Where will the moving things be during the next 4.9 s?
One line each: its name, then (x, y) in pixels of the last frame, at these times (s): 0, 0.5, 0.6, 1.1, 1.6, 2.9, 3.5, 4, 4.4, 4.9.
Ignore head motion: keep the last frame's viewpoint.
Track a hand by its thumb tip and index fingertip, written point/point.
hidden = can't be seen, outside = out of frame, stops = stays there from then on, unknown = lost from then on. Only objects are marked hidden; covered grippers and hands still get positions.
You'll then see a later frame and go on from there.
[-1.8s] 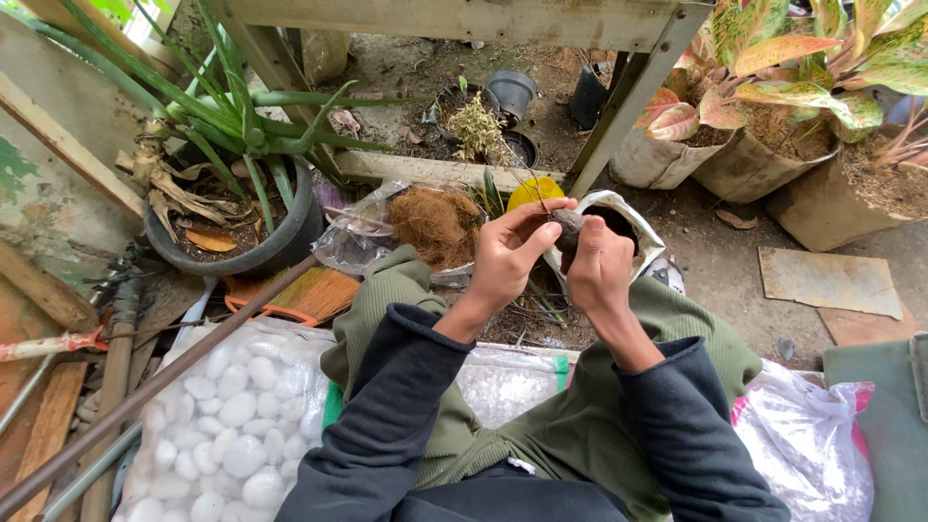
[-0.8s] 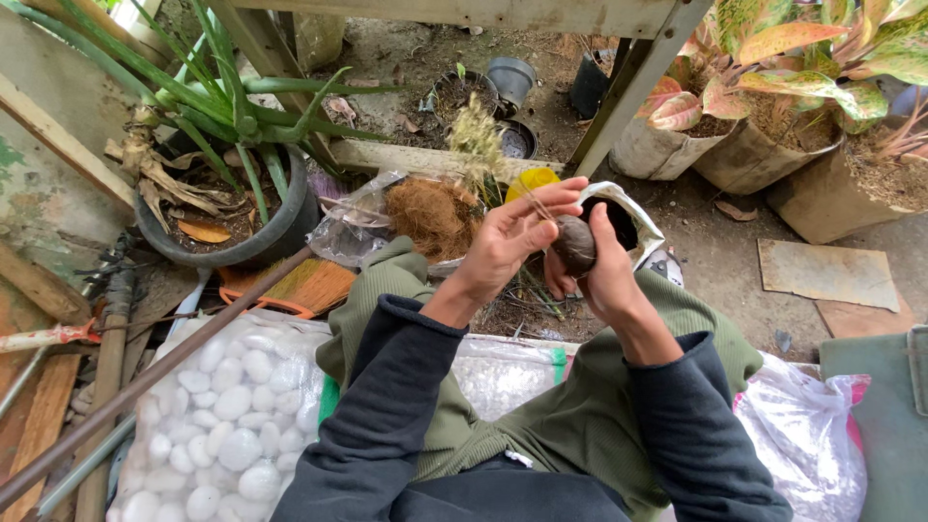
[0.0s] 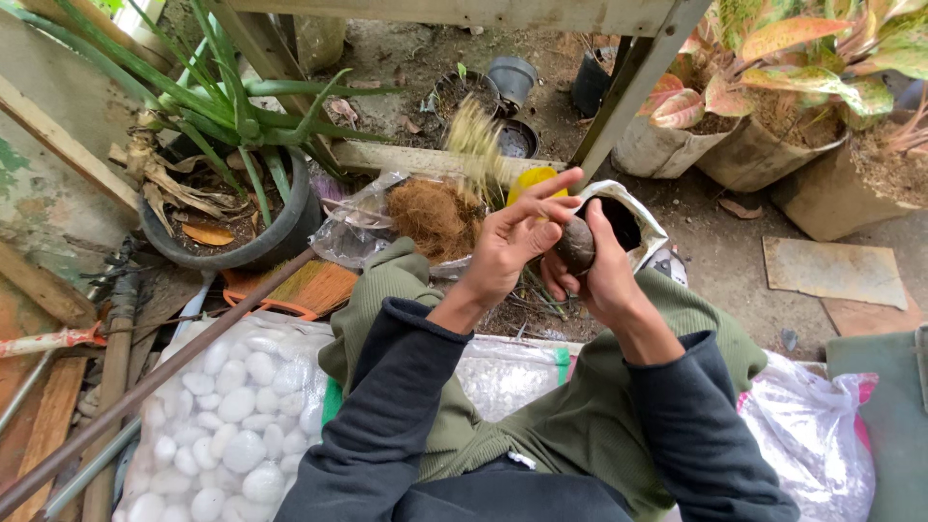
small plant with soil root ball: (574, 242) (570, 227) (570, 226) (541, 246) (535, 243) (540, 254) (540, 244) (541, 240) (546, 246) (558, 253)
left hand: (556, 231)/(568, 222) (554, 215)/(564, 202) (553, 209)/(563, 187) (567, 238)/(593, 213) (545, 215)/(574, 205) (530, 215)/(585, 222) (546, 219)/(577, 214) (509, 197)/(563, 198) (541, 216)/(545, 226) (548, 234)/(530, 266)
right hand: (598, 201)/(555, 247) (595, 211)/(570, 245) (600, 211)/(564, 240) (591, 243)/(544, 247) (558, 234)/(552, 243) (547, 236)/(546, 242) (557, 220)/(555, 249) (534, 240)/(543, 239) (548, 239)/(560, 253) (587, 240)/(585, 270)

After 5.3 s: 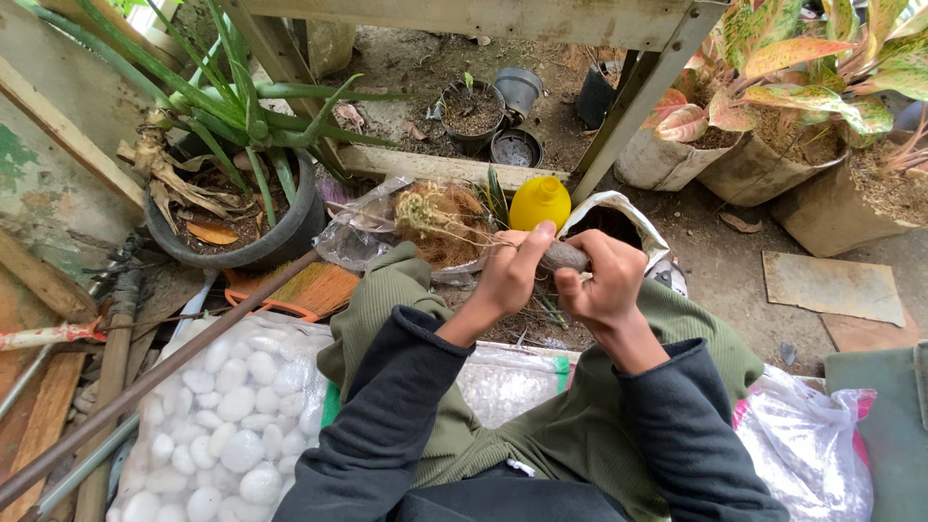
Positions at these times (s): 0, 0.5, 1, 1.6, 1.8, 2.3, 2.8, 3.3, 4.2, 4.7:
small plant with soil root ball: (560, 255) (562, 262) (560, 259) (559, 260) (558, 258) (561, 266) (561, 266) (553, 262) (558, 257) (527, 251)
left hand: (542, 228)/(551, 268) (569, 251)/(566, 253) (559, 241)/(539, 276) (563, 240)/(557, 274) (563, 241)/(559, 272) (568, 259)/(574, 243) (559, 243)/(555, 277) (569, 252)/(566, 257) (552, 236)/(556, 260) (516, 205)/(529, 225)
right hand: (560, 271)/(572, 257) (570, 264)/(575, 266) (574, 256)/(574, 267) (564, 256)/(573, 263) (568, 258)/(574, 263) (577, 270)/(582, 269) (561, 275)/(576, 261) (578, 246)/(574, 258) (568, 260)/(570, 250) (539, 273)/(546, 280)

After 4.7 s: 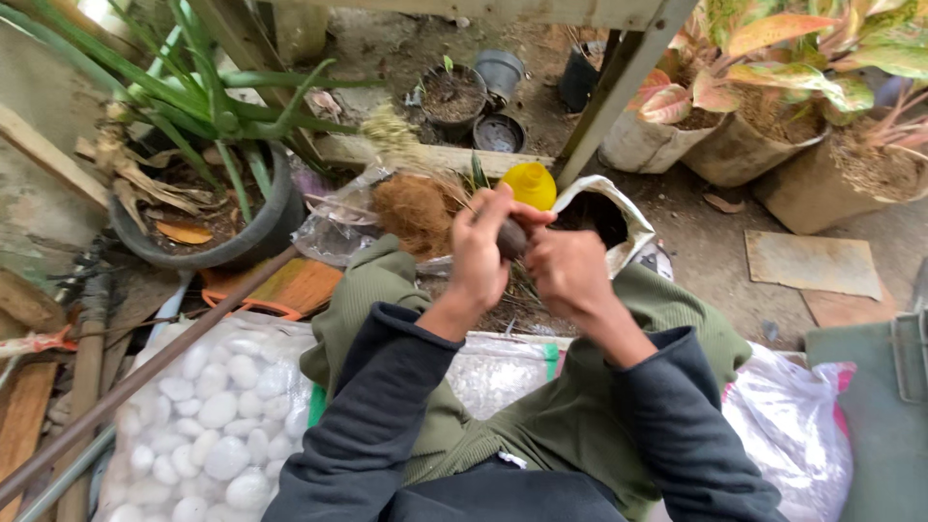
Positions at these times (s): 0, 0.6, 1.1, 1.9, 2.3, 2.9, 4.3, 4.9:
small plant with soil root ball: (510, 238) (466, 225) (460, 216) (458, 218) (454, 222) (457, 225) stops
left hand: (498, 190)/(512, 211) (471, 167)/(486, 188) (460, 160)/(461, 188) (457, 163)/(457, 188) (451, 165)/(452, 191) (454, 167)/(455, 192) stops
right hand: (523, 260)/(531, 266) (569, 207)/(579, 207) (551, 233)/(547, 213) (542, 224)/(544, 226) (547, 230)/(548, 230) (549, 236)/(546, 231) (556, 228)/(557, 233) (563, 221)/(580, 219)

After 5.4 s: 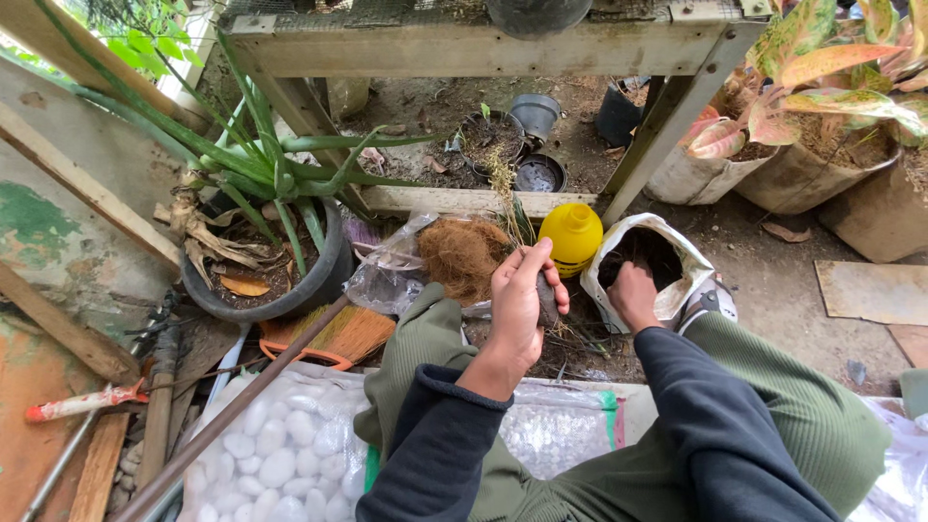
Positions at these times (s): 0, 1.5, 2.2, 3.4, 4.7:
clump of dark soil: hidden (627, 279) (648, 278) (636, 264) (633, 267)
right hand: (621, 279)/(626, 275) (625, 261)/(628, 256) (658, 267)/(641, 258) (654, 244)/(638, 245) (652, 248)/(636, 246)

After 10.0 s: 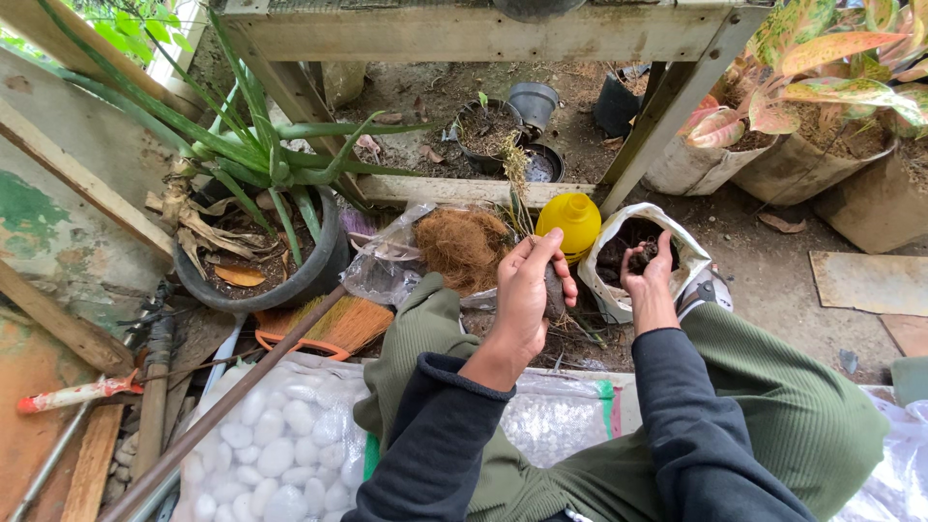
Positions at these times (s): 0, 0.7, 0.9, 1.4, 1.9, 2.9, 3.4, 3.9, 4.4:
right hand: (673, 230)/(649, 243) (643, 234)/(642, 235) (638, 237)/(644, 231) (665, 233)/(661, 252) (666, 235)/(652, 240) (674, 234)/(651, 225) (667, 228)/(660, 241) (676, 237)/(659, 237) (650, 235)/(639, 233)

